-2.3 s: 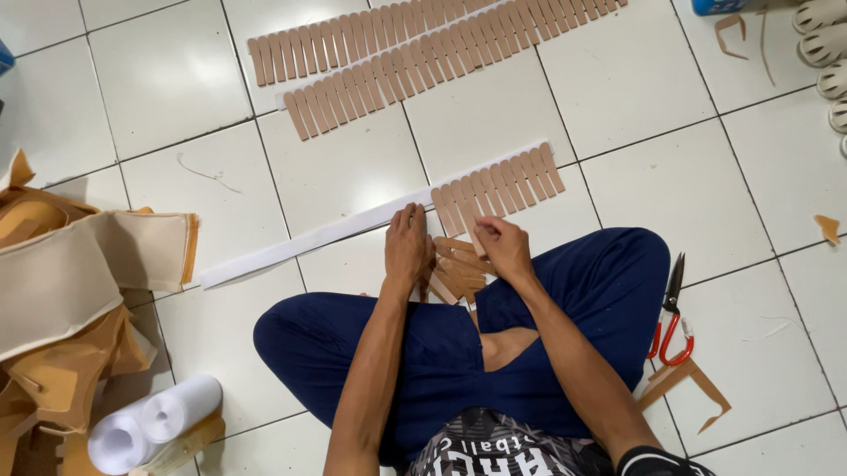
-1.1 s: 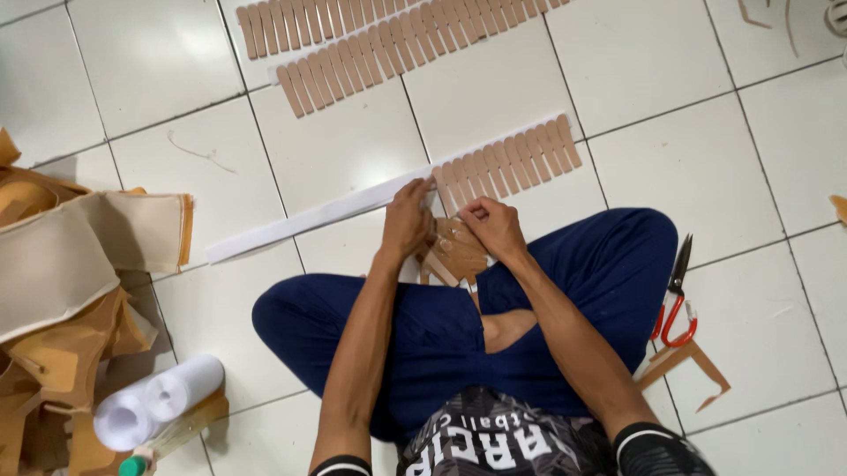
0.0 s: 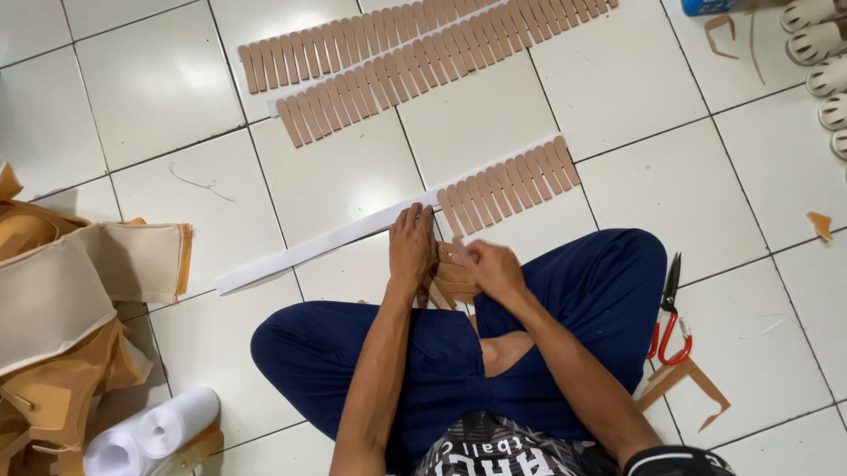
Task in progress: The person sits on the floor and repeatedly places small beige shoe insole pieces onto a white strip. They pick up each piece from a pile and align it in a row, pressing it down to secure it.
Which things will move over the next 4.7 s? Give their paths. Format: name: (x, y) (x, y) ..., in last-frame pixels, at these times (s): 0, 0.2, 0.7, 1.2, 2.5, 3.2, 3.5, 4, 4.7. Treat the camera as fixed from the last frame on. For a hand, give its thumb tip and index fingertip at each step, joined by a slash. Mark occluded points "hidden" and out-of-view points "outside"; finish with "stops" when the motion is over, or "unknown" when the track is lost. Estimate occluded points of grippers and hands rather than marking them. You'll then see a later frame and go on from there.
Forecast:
long white strip: (389, 216) (390, 217) (389, 219) (391, 219) (394, 214) (395, 214) (394, 209) (403, 204) (404, 207)
beige insole piece: (458, 249) (458, 223) (439, 213) (441, 212) (457, 208) stops
beige insole piece: hidden hidden hidden hidden hidden hidden hidden (476, 203) (435, 215)
right hand: (464, 256)/(465, 251) (460, 224)/(460, 216) (443, 218)/(444, 214) (443, 216)/(447, 215) (443, 221)/(444, 215) (442, 218)/(443, 217) (462, 252)/(467, 240) (474, 218)/(481, 209) (442, 224)/(443, 220)

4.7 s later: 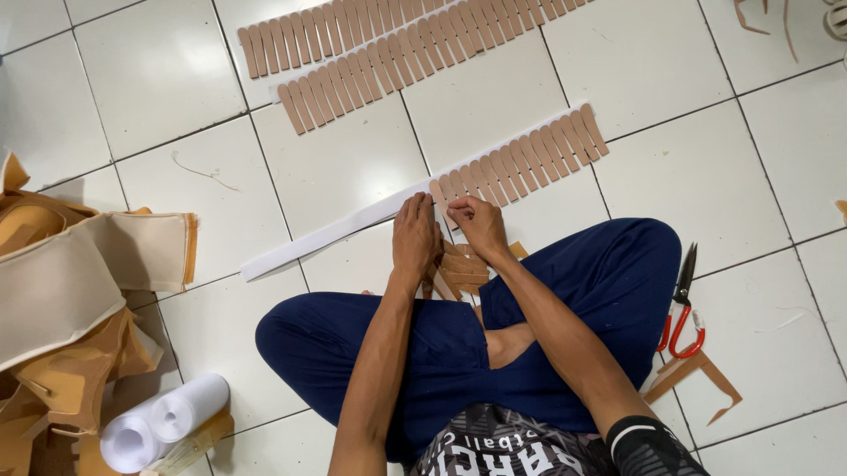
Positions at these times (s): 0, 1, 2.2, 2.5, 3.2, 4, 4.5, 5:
long white strip: (410, 194) (411, 193) (413, 191) (414, 184) (418, 185) (428, 187) (430, 190) (429, 181)
beige insole piece: (441, 204) (462, 216) stops
beige insole piece: hidden (462, 245) (435, 204) (435, 200) (457, 202) stops
beige insole piece: hidden hidden hidden hidden (493, 202) (446, 208) (444, 211) (442, 202)
left hand: (435, 224)/(426, 195) (466, 230)/(459, 217) (428, 218)/(421, 193) (429, 215)/(427, 183) (437, 221)/(431, 187) (437, 226)/(431, 195) (436, 233)/(433, 196) (429, 215)/(429, 185)
right hand: (449, 211)/(450, 207) (473, 239)/(479, 231) (440, 203)/(443, 201) (470, 204)/(477, 201) (495, 198)/(496, 189) (452, 209)/(451, 203) (451, 211)/(452, 206) (454, 235)/(463, 231)

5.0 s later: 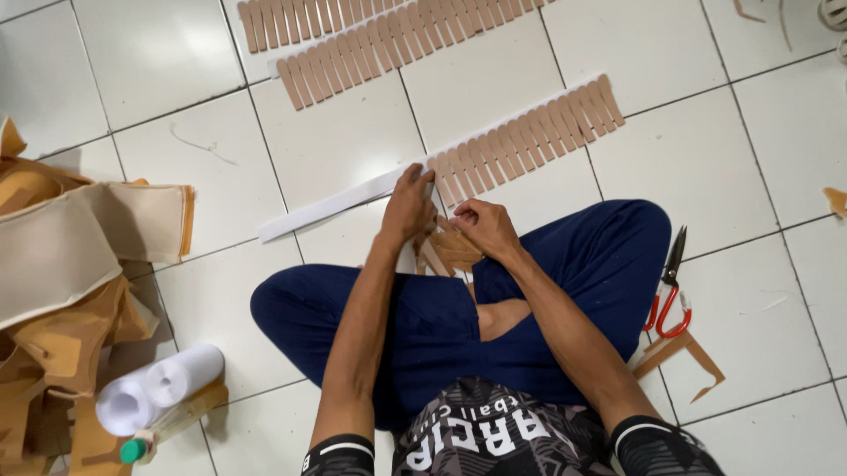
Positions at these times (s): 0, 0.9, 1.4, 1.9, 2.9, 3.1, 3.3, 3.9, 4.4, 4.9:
long white strip: (427, 163) (428, 164) (431, 161) (434, 162) (436, 160) (436, 160) (438, 160) (440, 159) (439, 161) (453, 153)
beige insole piece: hidden (463, 205) (433, 187) (430, 185) (441, 182) stops
beige insole piece: hidden hidden hidden hidden (445, 228) (456, 197) (435, 188) (425, 190) (440, 185) (440, 185)
left hand: (426, 197)/(427, 166) (433, 203)/(431, 184) (428, 207)/(421, 181) (427, 208)/(422, 178) (437, 216)/(432, 207) (431, 207)/(419, 188) (425, 207)/(414, 180) (422, 209)/(415, 181) (408, 201)/(406, 181) (427, 208)/(421, 180)
right hand: (451, 217)/(459, 213) (464, 199)/(467, 192) (443, 190)/(443, 184) (441, 190)/(442, 186) (441, 233)/(442, 227) (456, 204)/(456, 196) (446, 193)/(448, 186) (437, 197)/(438, 194) (447, 235)/(449, 224) (460, 197)/(461, 189)

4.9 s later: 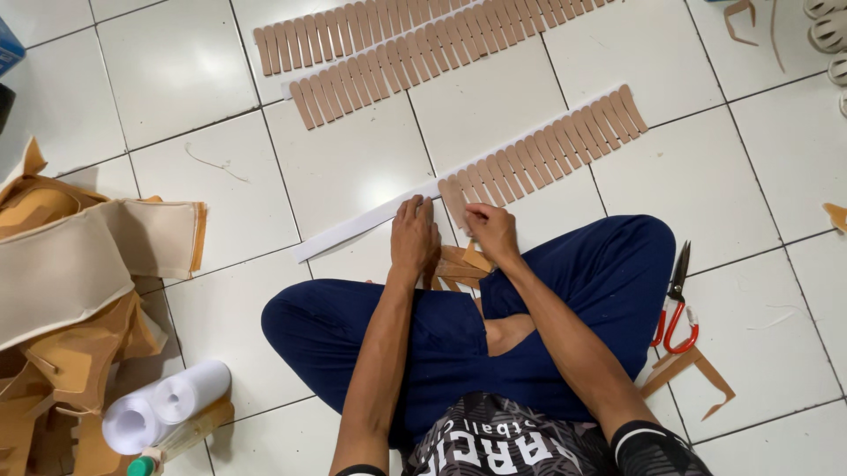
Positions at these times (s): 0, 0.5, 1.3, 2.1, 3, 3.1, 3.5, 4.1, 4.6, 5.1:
beige insole piece: (457, 209) (440, 207) (441, 208) (449, 207) stops
beige insole piece: hidden hidden hidden (461, 246) (436, 214) (435, 213) (436, 212) (436, 214) (446, 210) (446, 210)
beige insole piece: hidden hidden hidden hidden hidden hidden hidden hidden (442, 231) (471, 207)
left hand: (432, 225)/(426, 197) (430, 228)/(425, 201) (430, 223)/(432, 194) (444, 236)/(441, 227) (421, 223)/(421, 202) (421, 222)/(420, 202) (421, 223)/(422, 201) (432, 230)/(428, 211) (425, 217)/(420, 214) (428, 226)/(423, 204)
right hand: (465, 214)/(466, 207) (449, 218)/(449, 213) (452, 226)/(456, 222) (457, 240)/(454, 238) (443, 214)/(444, 209) (442, 215)/(443, 209) (441, 214)/(442, 210) (469, 219)/(468, 216) (449, 229)/(451, 218) (472, 210)/(477, 200)

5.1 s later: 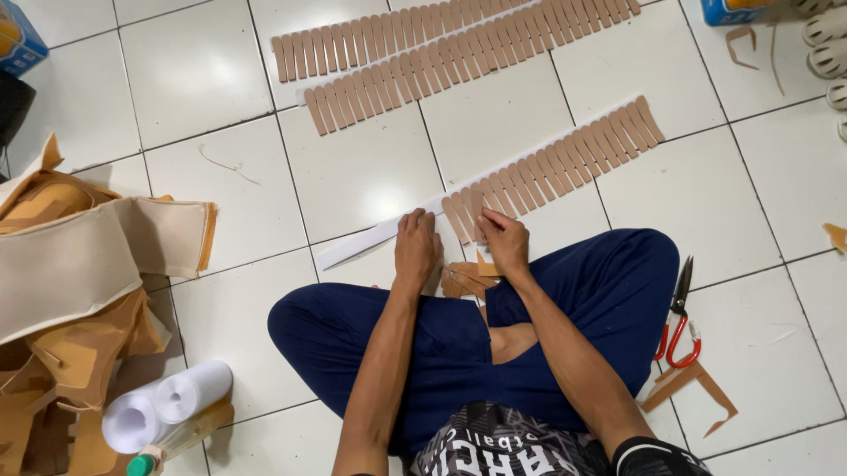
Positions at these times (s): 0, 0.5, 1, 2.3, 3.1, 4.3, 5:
beige insole piece: (476, 218) (449, 220) (449, 218) (459, 219) stops
beige insole piece: hidden hidden hidden (491, 231) (439, 223) (452, 223) (452, 223)
left hand: (434, 235)/(430, 213) (435, 239)/(429, 216) (434, 241)/(430, 215) (430, 247)/(418, 250) (423, 242)/(422, 224) (400, 250)/(400, 242) (423, 244)/(419, 235)
right hand: (478, 221)/(483, 211) (451, 228)/(453, 223) (450, 227)/(453, 225) (481, 233)/(483, 225) (443, 231)/(444, 225) (469, 283)/(473, 270) (466, 229)/(468, 223)

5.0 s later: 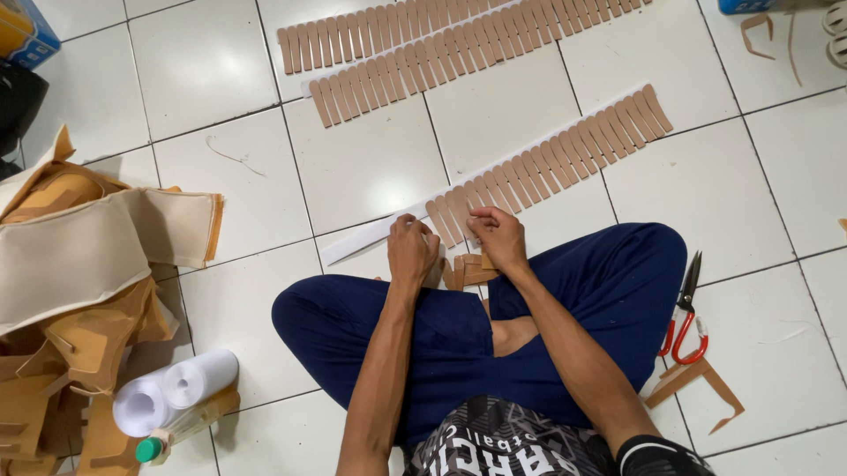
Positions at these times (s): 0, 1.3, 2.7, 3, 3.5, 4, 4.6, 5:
long white strip: (484, 172) (504, 163) stops
beige insole piece: (472, 218) (445, 220) (454, 212) stops
left hand: (427, 237)/(424, 228) (428, 232)/(432, 204) (433, 237)/(425, 211) (432, 236)/(425, 209) (429, 241)/(436, 206) (423, 229)/(419, 200) (466, 254)/(465, 249) (438, 233)/(439, 232)
right hand: (471, 223)/(473, 217) (458, 231)/(464, 232) (451, 223)/(453, 219) (450, 221)/(452, 218) (450, 222)/(452, 219) (472, 253)/(478, 245) (473, 257)/(483, 252) (488, 254)/(498, 249)

